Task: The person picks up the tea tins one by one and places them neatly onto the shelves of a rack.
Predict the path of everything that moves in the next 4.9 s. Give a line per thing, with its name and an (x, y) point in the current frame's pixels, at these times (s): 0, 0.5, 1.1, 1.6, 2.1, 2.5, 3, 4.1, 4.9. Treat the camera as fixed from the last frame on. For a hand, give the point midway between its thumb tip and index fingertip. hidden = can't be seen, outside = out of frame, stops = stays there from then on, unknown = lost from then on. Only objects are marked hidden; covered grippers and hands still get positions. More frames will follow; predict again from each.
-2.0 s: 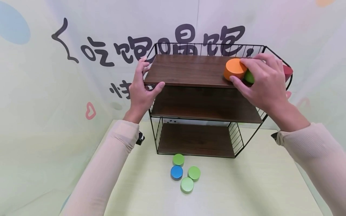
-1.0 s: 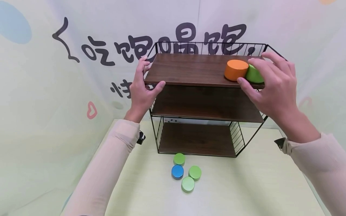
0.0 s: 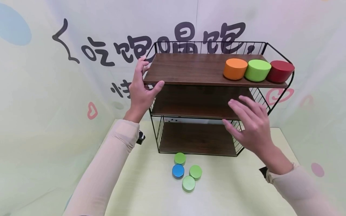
right hand: (221, 112) (210, 132) (198, 150) (195, 157) (194, 163) (192, 166) (191, 169) (191, 172) (191, 173)

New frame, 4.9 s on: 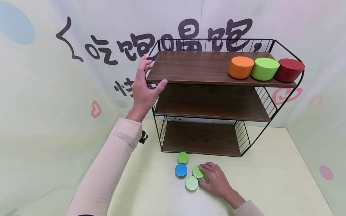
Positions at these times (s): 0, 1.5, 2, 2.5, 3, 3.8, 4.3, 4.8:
green tea tin: (198, 172) (200, 168) (199, 162) (200, 150) (197, 138) (198, 114) (206, 93) (216, 75)
right hand: (194, 173) (195, 169) (194, 163) (195, 152) (192, 140) (194, 115) (202, 95) (212, 77)

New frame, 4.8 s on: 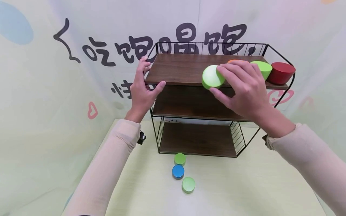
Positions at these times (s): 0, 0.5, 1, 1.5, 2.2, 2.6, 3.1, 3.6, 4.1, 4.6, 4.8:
green tea tin: (213, 77) (214, 70) stops
right hand: (209, 79) (210, 70) (212, 67) (213, 67) (222, 83) (214, 108) (204, 130) (196, 142) (190, 153) (186, 164) (185, 169)

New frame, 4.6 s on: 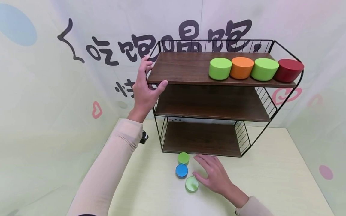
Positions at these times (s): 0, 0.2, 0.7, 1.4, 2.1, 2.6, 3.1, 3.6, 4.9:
green tea tin: (192, 184) (192, 184) (192, 184) (192, 184) (192, 184) (192, 184) (194, 181) (193, 174) (196, 145)
right hand: (189, 164) (188, 168) (185, 179) (185, 184) (185, 184) (185, 184) (187, 181) (187, 175) (191, 147)

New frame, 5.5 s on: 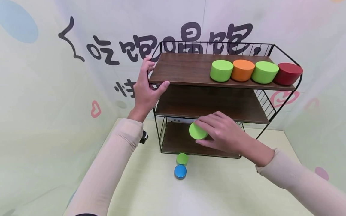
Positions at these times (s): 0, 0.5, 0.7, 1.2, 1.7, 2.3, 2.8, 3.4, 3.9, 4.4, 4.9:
green tea tin: (198, 130) (199, 115) (199, 110) (200, 96) (200, 79) (200, 70) stops
right hand: (191, 134) (192, 118) (192, 113) (193, 98) (193, 81) (192, 71) (193, 70) (195, 70) (199, 80) (196, 111) (190, 135)

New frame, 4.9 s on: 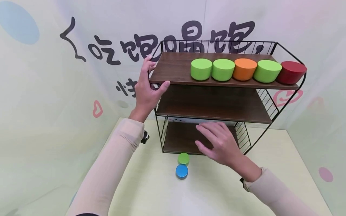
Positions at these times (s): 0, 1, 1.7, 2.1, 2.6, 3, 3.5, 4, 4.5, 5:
right hand: (191, 135) (185, 160) (179, 170) (177, 173) (177, 172) (177, 172) (176, 173) (177, 173) (178, 171) (178, 169)

